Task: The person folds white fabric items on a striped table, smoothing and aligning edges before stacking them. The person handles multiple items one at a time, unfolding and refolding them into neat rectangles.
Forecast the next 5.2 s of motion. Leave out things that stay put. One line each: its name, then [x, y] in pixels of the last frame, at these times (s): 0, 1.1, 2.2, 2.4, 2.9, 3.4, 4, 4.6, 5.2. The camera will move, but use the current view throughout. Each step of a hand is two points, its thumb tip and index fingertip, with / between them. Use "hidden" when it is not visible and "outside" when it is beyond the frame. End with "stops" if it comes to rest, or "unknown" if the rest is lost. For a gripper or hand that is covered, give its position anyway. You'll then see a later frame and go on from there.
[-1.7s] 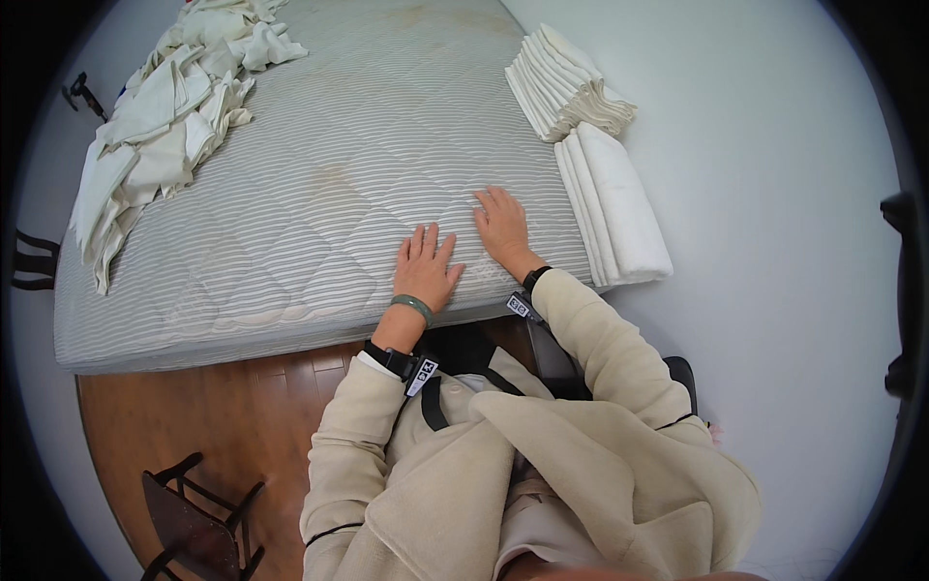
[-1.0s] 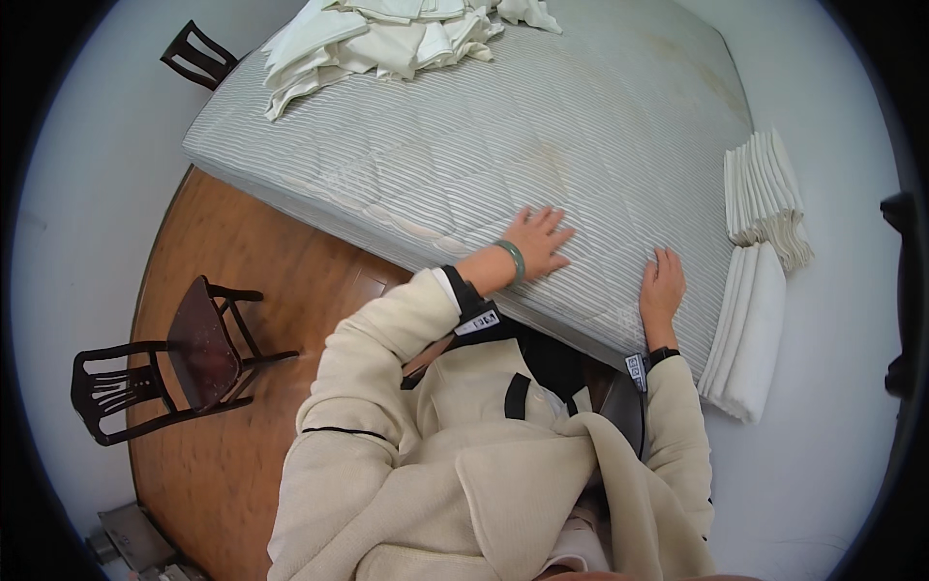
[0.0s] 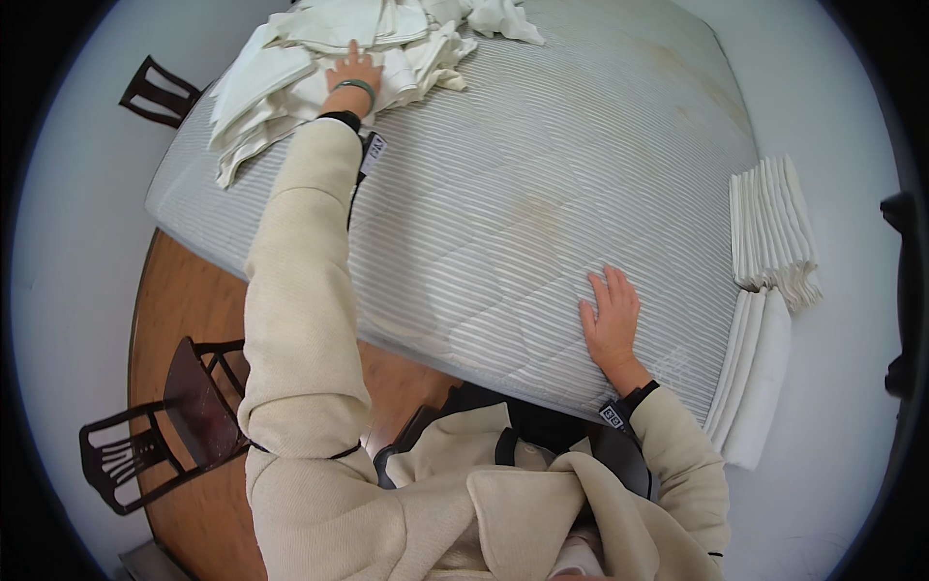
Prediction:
white pillowcase: [353, 28] [397, 102] [566, 301] [562, 318] [550, 323] [546, 306] [552, 322] [551, 338] [555, 338]
left hand: [380, 70]/[368, 58] [456, 152]/[462, 148] [370, 277]/[363, 256] [337, 335]/[333, 329] [365, 322]/[369, 319] [443, 203]/[436, 182] [621, 286]/[649, 279] [610, 316]/[610, 312] [546, 296]/[554, 290]
right hand: [584, 304]/[594, 277] [585, 302]/[591, 277] [664, 363]/[656, 350] [678, 385]/[670, 376] [674, 408]/[665, 408] [673, 334]/[673, 328] [636, 324]/[643, 300] [628, 336]/[631, 330] [684, 320]/[678, 316]

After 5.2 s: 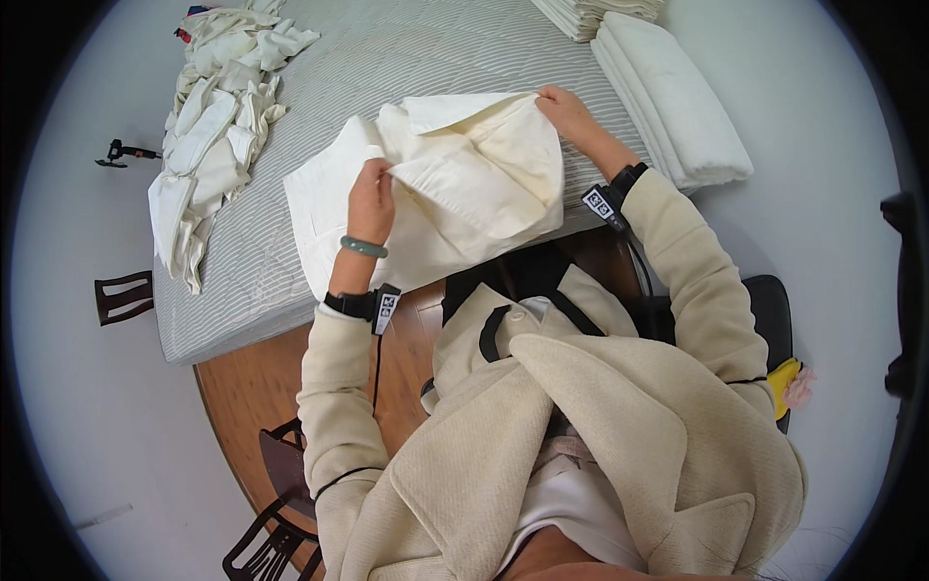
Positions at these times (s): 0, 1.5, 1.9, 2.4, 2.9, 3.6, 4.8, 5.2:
white pillowcase: [428, 196] [417, 222] [431, 204] [447, 209] [440, 204] [412, 135] [428, 156] [419, 162]
left hand: [385, 174]/[386, 165] [398, 245]/[390, 214] [421, 296]/[423, 286] [334, 220]/[313, 219] [271, 168]/[268, 170] [258, 97]/[255, 87] [311, 130]/[296, 125] [323, 269]/[307, 264]
right hand: [535, 102]/[535, 105] [493, 128]/[496, 122] [556, 69]/[559, 73] [557, 95]/[559, 95] [578, 45]/[576, 34] outside [531, 36]/[533, 26] [501, 211]/[478, 194]

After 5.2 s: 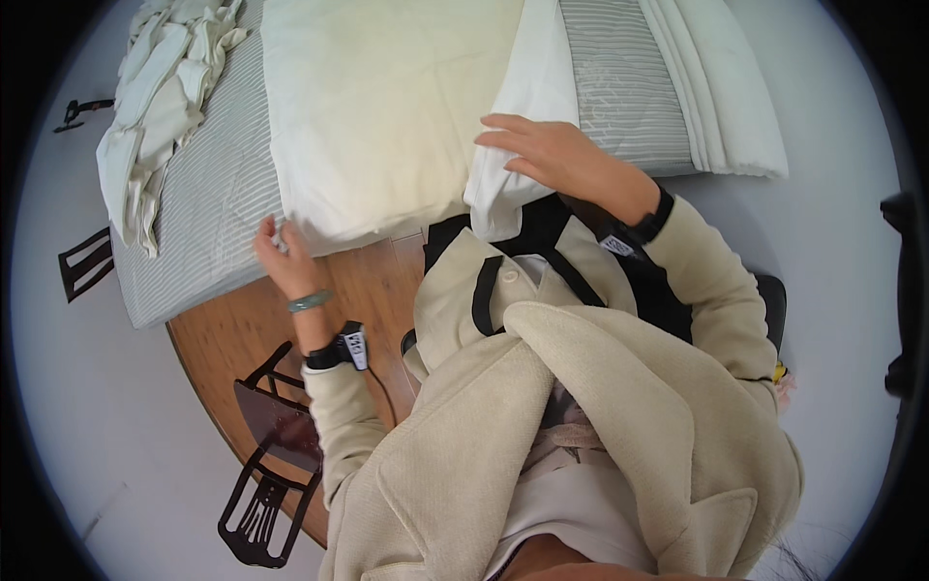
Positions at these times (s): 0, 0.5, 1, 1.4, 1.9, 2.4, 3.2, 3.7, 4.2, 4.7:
white pillowcase: [414, 94] [438, 105] [453, 109] [434, 79] [436, 71] [441, 67] [436, 64] [456, 104] [447, 92] [470, 150]
left hand: [291, 219]/[272, 214] [311, 224]/[292, 221] [320, 252]/[310, 242] [278, 145]/[269, 141] [271, 53]/[260, 68] [264, 11]/[259, 18] [332, 95]/[318, 77] [336, 250]/[308, 248] [344, 224]/[331, 226] [302, 291]/[303, 278]
right hand: [511, 160]/[485, 139] [616, 155]/[615, 151] [651, 212]/[647, 198] [609, 66]/[604, 55] outside outside [550, 29]/[544, 14] [628, 176]/[632, 174] [594, 183]/[591, 176] [664, 202]/[660, 183]

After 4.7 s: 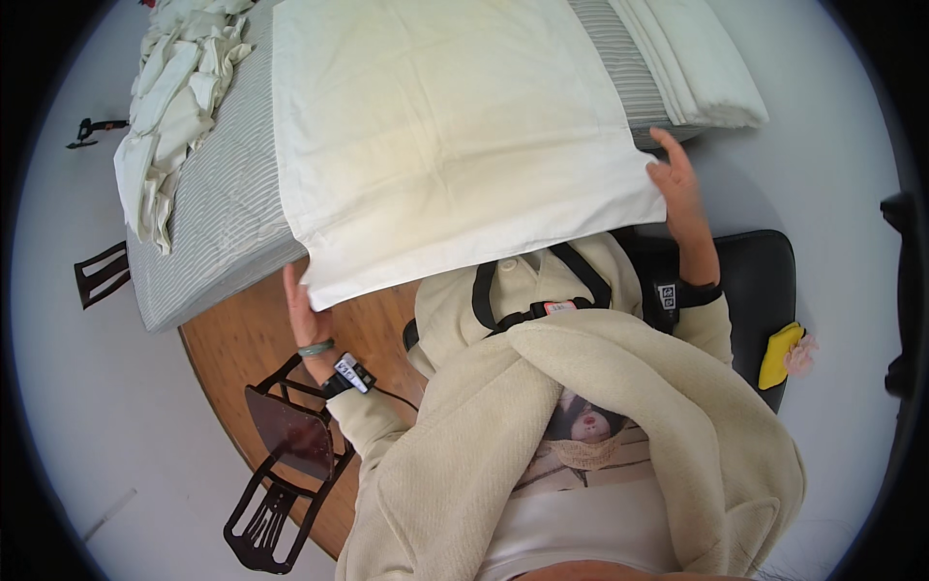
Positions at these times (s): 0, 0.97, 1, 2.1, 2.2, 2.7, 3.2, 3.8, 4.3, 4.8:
white pillowcase: [450, 131] [423, 37] [426, 36] [433, 87] [433, 88] [429, 92] [424, 97] [425, 67] [428, 67] [432, 53]
left hand: [300, 279]/[302, 267] [291, 132]/[254, 126] [294, 136]/[258, 132] [289, 182]/[267, 178] [286, 167]/[262, 160] [290, 150]/[283, 147] [230, 144]/[234, 146] [248, 69]/[249, 78] [269, 49]/[268, 56] [264, 96]/[262, 96]
right hand: [648, 161]/[642, 145] [577, 31]/[590, 17] [578, 38]/[592, 22] [610, 85]/[614, 58] [606, 77]/[603, 51] [607, 49]/[601, 47] [622, 17]/[624, 37] outside outside outside

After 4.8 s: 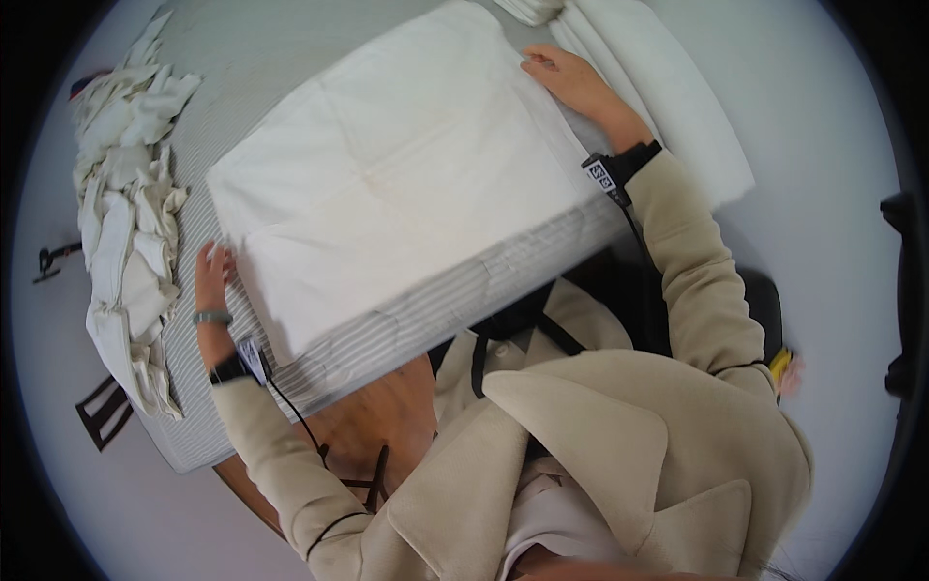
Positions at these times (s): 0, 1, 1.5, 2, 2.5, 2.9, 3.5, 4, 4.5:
white pillowcase: [392, 174] [404, 209] [403, 205] [421, 203] [418, 212] [417, 209] [405, 202] [396, 194] [394, 190]
left hand: [220, 248]/[216, 241] [305, 375]/[299, 360] [236, 258]/[234, 259] [234, 206]/[227, 207] [205, 212]/[202, 215] [222, 205]/[219, 208] [248, 251]/[229, 243] [292, 350]/[272, 337] [369, 332]/[342, 315]
right hand: [528, 66]/[531, 56] [620, 224]/[612, 210] [534, 86]/[530, 77] [522, 42]/[518, 30] [514, 40]/[519, 36] [498, 43]/[511, 43] [497, 110]/[488, 91] [537, 201]/[527, 172] [498, 265]/[492, 228]

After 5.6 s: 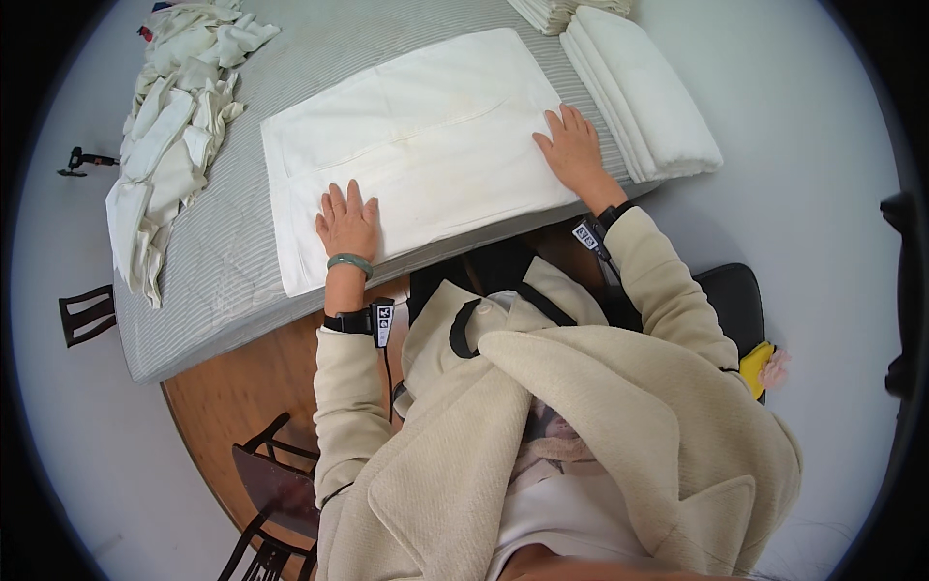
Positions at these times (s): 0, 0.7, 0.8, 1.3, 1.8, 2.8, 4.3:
white pillowcase: [418, 142] [418, 142] [418, 142] [418, 142] [418, 142] [414, 169] [419, 146]
left hand: [374, 202]/[352, 184] [313, 213]/[291, 203] [319, 219]/[295, 207] [276, 211]/[276, 211] [260, 174]/[270, 188] [285, 136]/[287, 142] [265, 92]/[268, 96]
right hand: [528, 140]/[540, 113] [517, 133]/[525, 102] [484, 165]/[484, 129] [353, 301]/[324, 273] [308, 291]/[285, 280] [301, 295]/[291, 288] [310, 247]/[295, 232]

